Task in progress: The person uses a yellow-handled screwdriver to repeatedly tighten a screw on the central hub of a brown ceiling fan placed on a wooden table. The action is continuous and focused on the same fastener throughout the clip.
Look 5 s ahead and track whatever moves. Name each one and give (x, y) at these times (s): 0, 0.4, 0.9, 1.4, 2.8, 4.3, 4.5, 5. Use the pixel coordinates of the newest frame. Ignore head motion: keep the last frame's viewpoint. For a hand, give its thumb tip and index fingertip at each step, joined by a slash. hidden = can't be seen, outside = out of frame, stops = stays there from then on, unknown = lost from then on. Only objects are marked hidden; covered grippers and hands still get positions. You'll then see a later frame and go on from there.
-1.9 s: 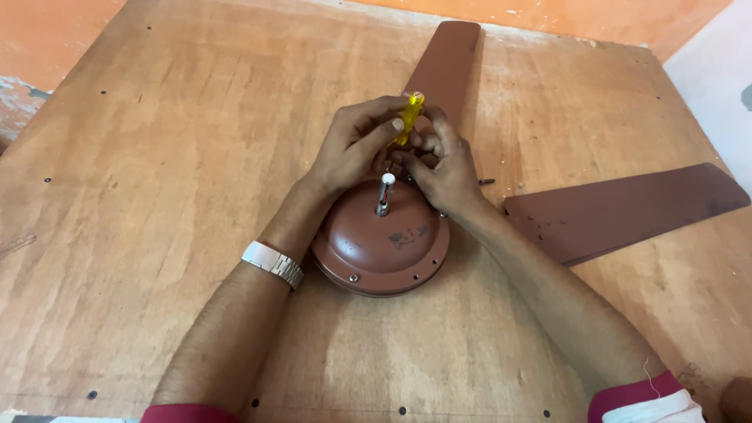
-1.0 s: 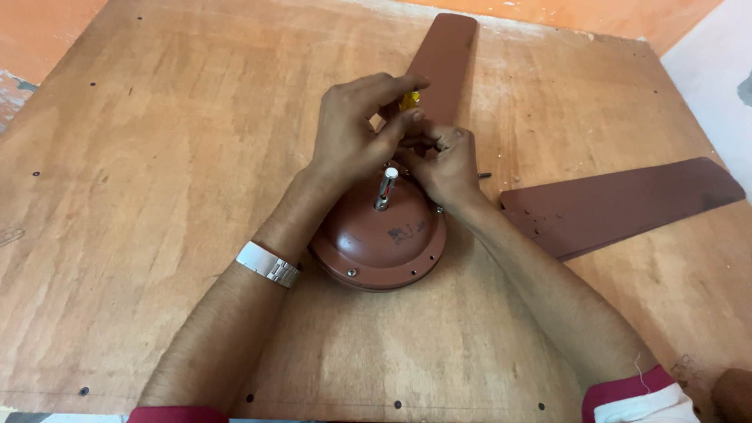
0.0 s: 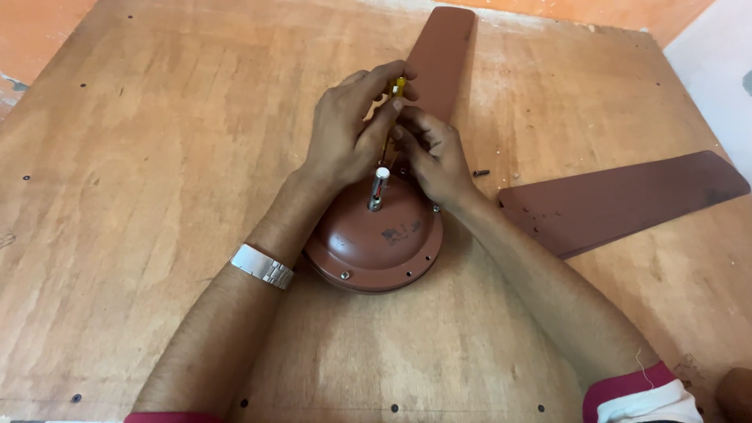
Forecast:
left hand: (395, 100)/(408, 71) (390, 105)/(408, 73) (414, 115)/(411, 78) (400, 92)/(405, 79) (399, 99)/(406, 75) (408, 111)/(403, 66) (402, 107)/(412, 67) (398, 102)/(413, 79)
right hand: (397, 127)/(385, 118) (390, 128)/(380, 118) (392, 126)/(383, 124) (392, 128)/(374, 120) (392, 128)/(377, 131) (383, 140)/(384, 128) (384, 143)/(382, 128) (383, 143)/(384, 139)

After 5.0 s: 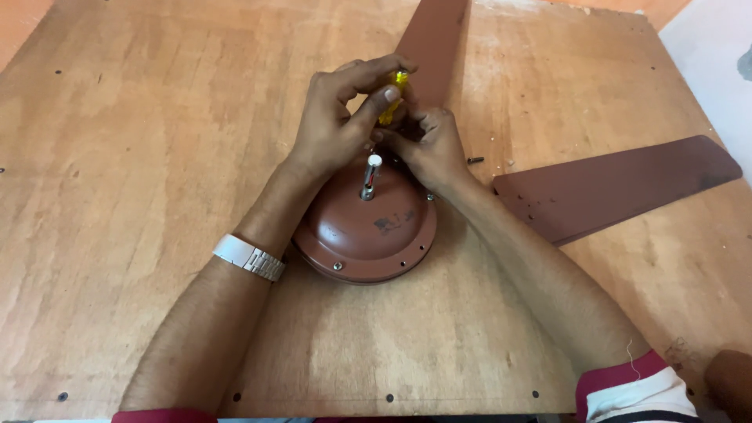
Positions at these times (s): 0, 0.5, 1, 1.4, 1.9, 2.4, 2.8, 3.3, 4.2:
left hand: (394, 90)/(409, 65) (398, 92)/(390, 57) (389, 88)/(403, 55) (391, 94)/(407, 69) (393, 97)/(403, 67) (406, 104)/(392, 83) (390, 90)/(407, 61) (395, 95)/(404, 75) (394, 62)/(403, 28)

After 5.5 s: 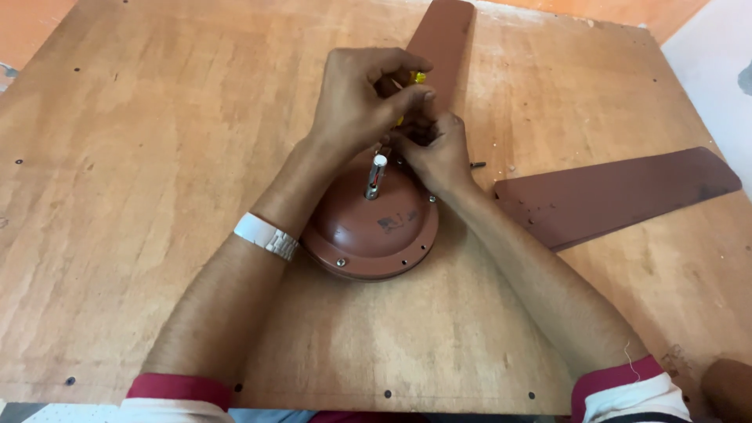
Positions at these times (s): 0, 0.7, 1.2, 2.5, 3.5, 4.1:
yellow-handled screwdriver: (404, 110) (400, 110) (403, 114) (394, 105) (400, 98) (398, 96)
left hand: (426, 90)/(424, 64) (415, 79)/(439, 73) (424, 87)/(434, 81) (411, 76)/(421, 63) (414, 90)/(409, 56) (405, 102)/(404, 60)

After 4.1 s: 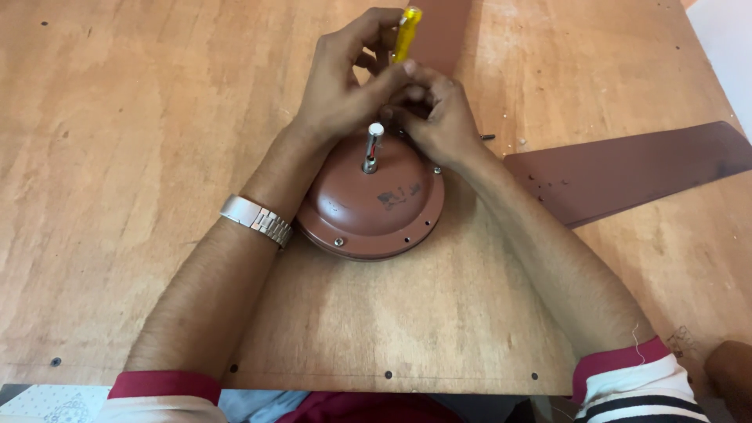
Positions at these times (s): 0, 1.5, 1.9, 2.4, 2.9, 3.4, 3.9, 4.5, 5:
yellow-handled screwdriver: (399, 60) (397, 63) (388, 61) (384, 60) (400, 65) (379, 66) (402, 66) (377, 64) (381, 62)
left hand: (408, 66)/(407, 18) (404, 67)/(394, 43) (402, 67)/(412, 51) (407, 75)/(393, 38) (406, 72)/(403, 42) (414, 82)/(395, 55) (411, 86)/(408, 49) (411, 70)/(406, 19) (379, 63)/(408, 28)
right hand: (388, 104)/(384, 86) (383, 112)/(397, 34) (382, 110)/(393, 48) (385, 111)/(401, 37) (386, 109)/(403, 33) (384, 112)/(399, 29) (387, 105)/(401, 38) (383, 111)/(391, 47) (384, 110)/(394, 38)

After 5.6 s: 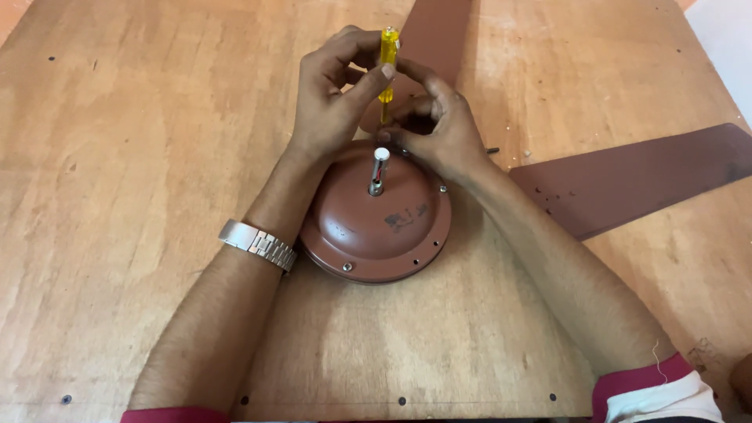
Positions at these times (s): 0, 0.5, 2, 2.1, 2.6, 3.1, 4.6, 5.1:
left hand: (389, 71)/(394, 48) (382, 73)/(401, 46) (390, 80)/(409, 56) (400, 88)/(404, 62) (390, 79)/(399, 64) (404, 81)/(397, 59) (402, 83)/(394, 57) (405, 88)/(405, 62)
right hand: (385, 135)/(399, 60) (387, 131)/(398, 59) (385, 137)/(398, 67) (385, 138)/(398, 66) (383, 135)/(403, 61) (391, 130)/(404, 58) (384, 128)/(379, 117) (382, 128)/(380, 120)

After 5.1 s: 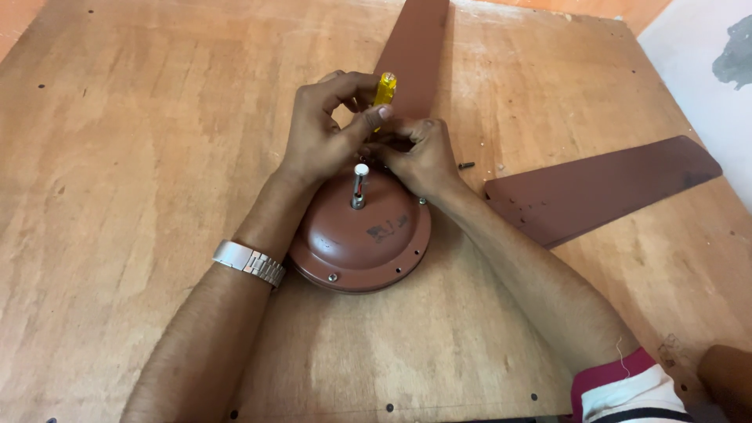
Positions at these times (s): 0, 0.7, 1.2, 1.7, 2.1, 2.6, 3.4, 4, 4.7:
yellow-handled screwdriver: (378, 113) (369, 106) (371, 105) (376, 112) (380, 110) (381, 108) (378, 112) (422, 104) (397, 138)
left hand: (387, 109)/(386, 85) (390, 99)/(378, 64) (383, 96)/(381, 61) (385, 101)/(388, 64) (382, 100)/(391, 66) (383, 100)/(395, 67) (392, 96)/(391, 68) (400, 104)/(401, 58) (395, 109)/(399, 79)
right hand: (367, 147)/(365, 140) (371, 147)/(366, 136) (375, 140)/(366, 119) (381, 128)/(363, 109) (382, 119)/(361, 117) (380, 120)/(365, 113) (374, 122)/(365, 119) (419, 112)/(404, 109) (389, 147)/(385, 133)

